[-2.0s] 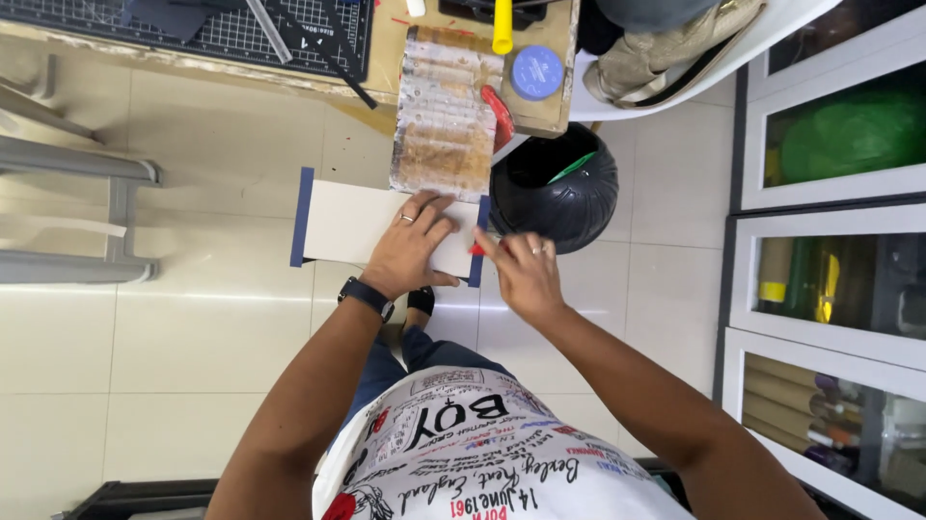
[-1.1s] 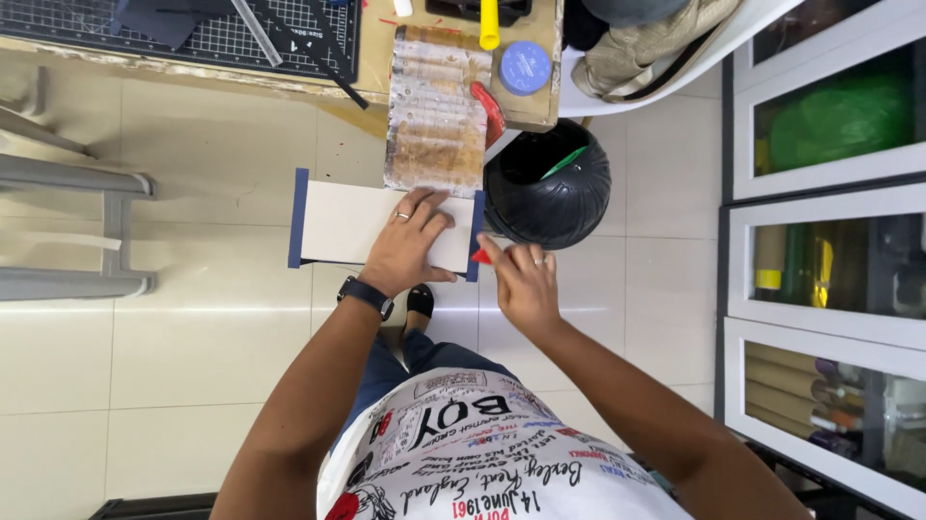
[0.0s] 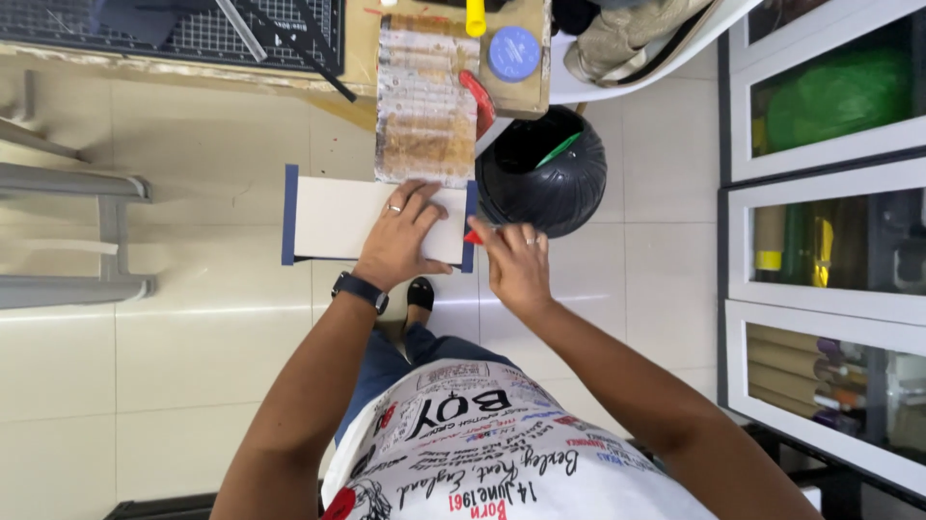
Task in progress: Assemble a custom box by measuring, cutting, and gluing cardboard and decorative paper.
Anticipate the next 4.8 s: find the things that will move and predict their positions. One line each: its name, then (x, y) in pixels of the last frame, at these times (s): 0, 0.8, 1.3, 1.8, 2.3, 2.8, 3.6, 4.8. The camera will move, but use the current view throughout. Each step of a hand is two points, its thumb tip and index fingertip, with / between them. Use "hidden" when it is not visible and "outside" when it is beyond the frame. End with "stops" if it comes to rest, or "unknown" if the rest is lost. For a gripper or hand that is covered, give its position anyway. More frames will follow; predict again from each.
navy paper-covered cardboard box: (379, 220) (375, 221) (375, 222) (385, 247) (268, 356) (83, 320) outside outside
red plastic scraper: (473, 237) (474, 187) (463, 185) (424, 107) (438, 116) stops
left hand: (446, 273)/(442, 217) (443, 275)/(440, 218) (415, 275)/(416, 184) (365, 293)/(383, 197) (242, 409)/(228, 343) outside outside outside
right hand: (490, 248)/(470, 222) (489, 198)/(471, 171) (480, 194)/(460, 169) (433, 124)/(425, 83) (426, 192)/(423, 163) (174, 232)/(160, 221) outside outside

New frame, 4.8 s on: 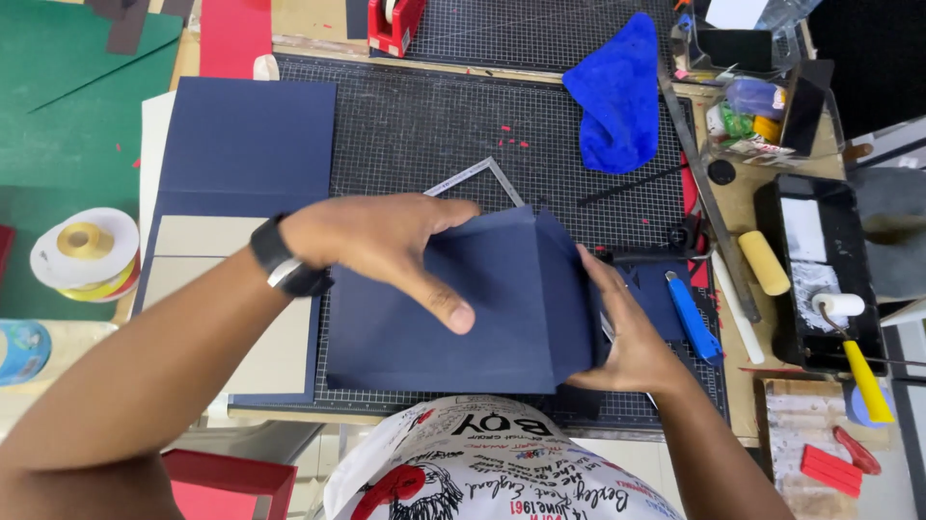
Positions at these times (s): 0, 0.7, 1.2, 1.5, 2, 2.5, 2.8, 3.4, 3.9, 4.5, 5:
navy paper-covered cardboard box: (466, 300) (476, 267) (462, 258) (457, 267) (450, 280) (461, 269) (459, 277) (448, 304) (457, 301) (472, 313) (477, 321)
left hand: (461, 325)/(486, 249) (431, 360)/(428, 191) (370, 270)/(361, 183) (390, 261)/(379, 223) (397, 253)/(376, 244) (421, 246)/(392, 226) (406, 279)/(367, 255) (436, 443)/(459, 405) (398, 233)/(374, 182) (409, 377)/(369, 310) (536, 268)/(534, 221)
right hand: (560, 376)/(583, 252) (537, 348)/(556, 211) (616, 212)/(573, 209) (572, 252)/(565, 221) (526, 268)/(539, 260) (533, 266)/(553, 254) (521, 248)/(534, 232) (398, 246)/(381, 204) (561, 399)/(539, 410) (537, 307)/(567, 270) (570, 288)/(565, 289)

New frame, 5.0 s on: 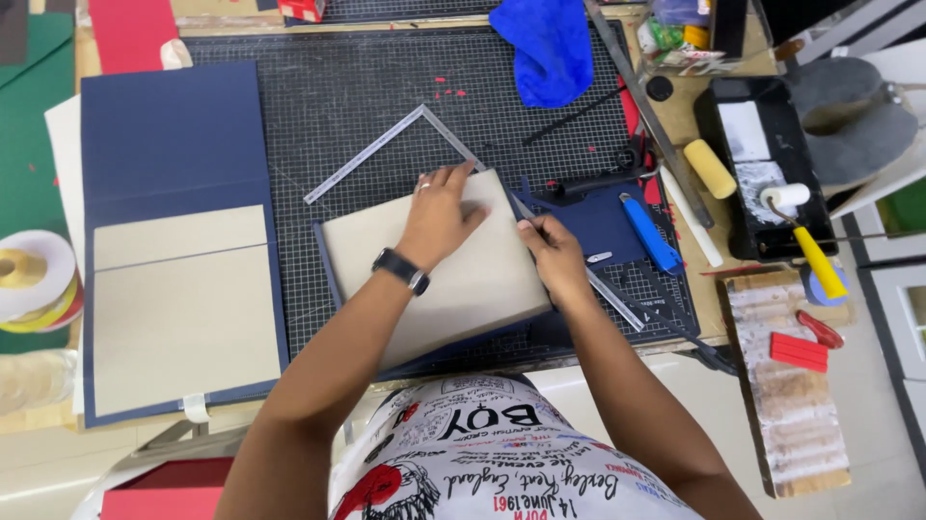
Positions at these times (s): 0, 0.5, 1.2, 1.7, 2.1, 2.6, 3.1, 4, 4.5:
navy paper-covered cardboard box: (438, 274) (429, 271) (425, 275) (423, 270) (422, 275) (424, 279) (426, 280) (422, 279) (417, 281)
black-handled scissors: (590, 260) (590, 260) (590, 260) (584, 253) (587, 254) (599, 269) (564, 188) (532, 172) (535, 192)
left hand: (485, 209)/(474, 163) (523, 210)/(501, 166) (519, 214)/(493, 157) (515, 214)/(489, 153) (512, 217)/(486, 161) (514, 215)/(492, 180) (516, 214)/(490, 185) (517, 214)/(484, 183) (507, 210)/(484, 167)
right hand: (524, 225)/(520, 228) (521, 240)/(516, 243) (599, 263)/(599, 254) (570, 261)/(564, 246) (581, 267)/(595, 257) (617, 284)/(619, 272) (583, 216)/(590, 190) (558, 179)/(559, 165) (530, 215)/(542, 203)

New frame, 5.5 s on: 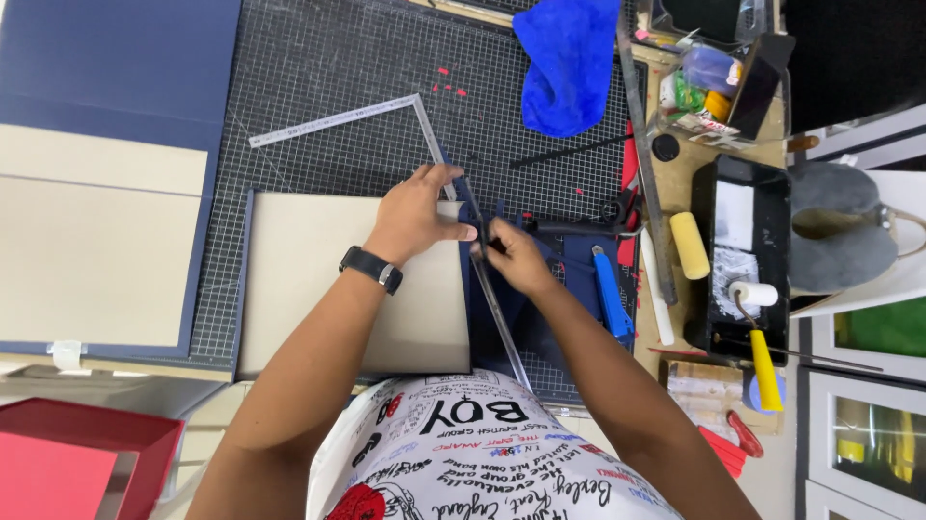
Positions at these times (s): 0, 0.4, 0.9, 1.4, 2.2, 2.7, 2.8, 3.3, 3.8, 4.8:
navy paper-covered cardboard box: (356, 283) (360, 293) (358, 285) (353, 289) (344, 286) (325, 231) (318, 219) (334, 234) (322, 231) (327, 240)
black-handled scissors: (480, 225) (519, 236) (357, 217) (288, 203) (428, 167) (467, 231) (435, 276) (516, 320) (499, 297) (476, 271)
left hand: (467, 237)/(458, 176) (431, 230)/(432, 176) (260, 208)/(230, 160) (257, 201)/(240, 159) (228, 287)/(193, 234) (250, 118)/(266, 68) (297, 90)/(335, 56) (456, 251)/(462, 251) (461, 295)/(463, 263) (447, 296)/(461, 263)
right hand: (477, 252)/(483, 243) (505, 264)/(527, 266) (381, 243)/(397, 230) (316, 222)/(335, 211) (412, 192)/(433, 202) (457, 248)/(463, 271) (422, 310)/(416, 292) (494, 340)/(509, 345) (500, 320)/(516, 298) (475, 277)/(491, 263)

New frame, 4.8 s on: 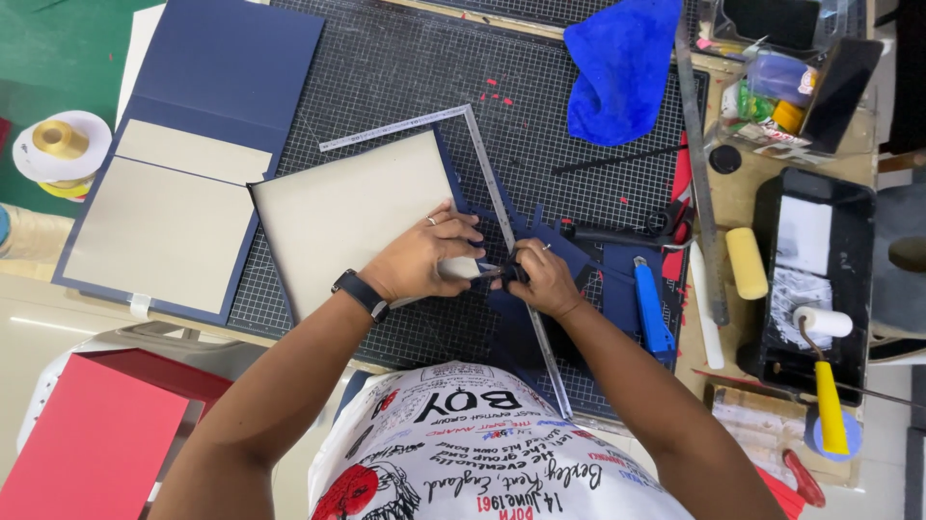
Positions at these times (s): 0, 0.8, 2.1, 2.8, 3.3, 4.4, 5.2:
navy paper-covered cardboard box: (362, 228) (373, 220) (373, 237) (363, 219) (361, 219) (354, 219) (370, 191)
black-handled scissors: (503, 272) (500, 309) (516, 244) (523, 282) (509, 251) (513, 219) (515, 270)
left hand: (468, 290)/(482, 258) (498, 252)/(493, 244) (395, 153)/(395, 141) (476, 186)/(478, 185) (482, 205)/(486, 185) (477, 206)/(468, 167) (399, 283)/(416, 280)
right hand: (502, 278)/(519, 265) (476, 329)/(497, 332) (486, 251)/(486, 252) (500, 294)/(518, 308) (492, 268)/(509, 279) (497, 234)/(515, 243) (502, 291)/(519, 290)

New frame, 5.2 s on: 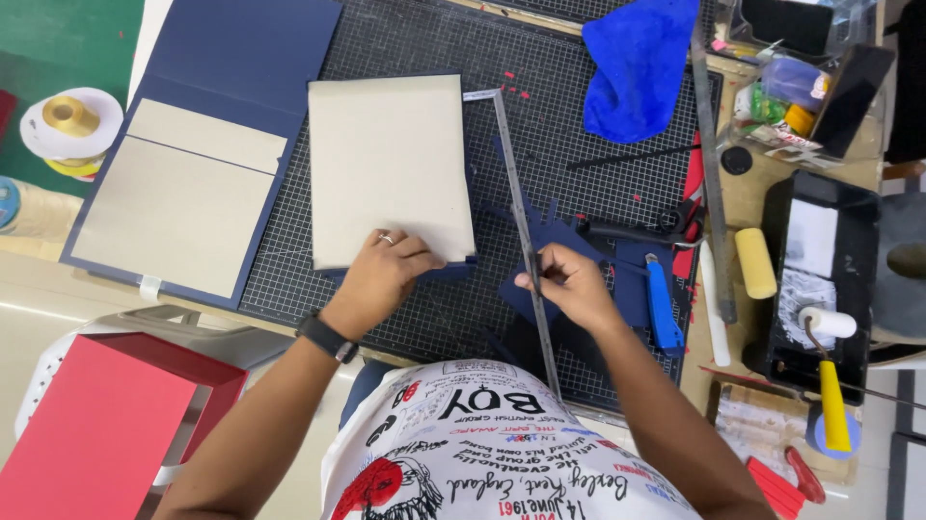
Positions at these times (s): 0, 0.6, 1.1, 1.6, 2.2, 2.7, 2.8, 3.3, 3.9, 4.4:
navy paper-covered cardboard box: (391, 176) (387, 176) (389, 175) (390, 174) (389, 176) (387, 176) (388, 177) (388, 177) (387, 179) (384, 196)
black-handled scissors: (531, 260) (530, 267) (522, 261) (520, 256) (520, 256) (529, 259) (551, 260) (582, 280) (516, 288) (502, 270)
left hand: (415, 270)/(432, 267) (464, 268)/(473, 240) (462, 272)/(477, 237) (461, 271)/(478, 236) (477, 252)/(475, 251) (487, 238)/(486, 236) (503, 221)/(504, 218) (508, 250)/(509, 233) (467, 259)/(463, 256) (448, 242)/(450, 237)
right hand: (518, 281)/(534, 281) (558, 292)/(568, 273) (549, 279)/(557, 257) (548, 271)/(554, 260) (546, 275)/(552, 263) (557, 268)/(562, 259) (570, 282)/(576, 274) (568, 304)/(585, 306) (505, 307)/(530, 294) (481, 292)/(511, 269)

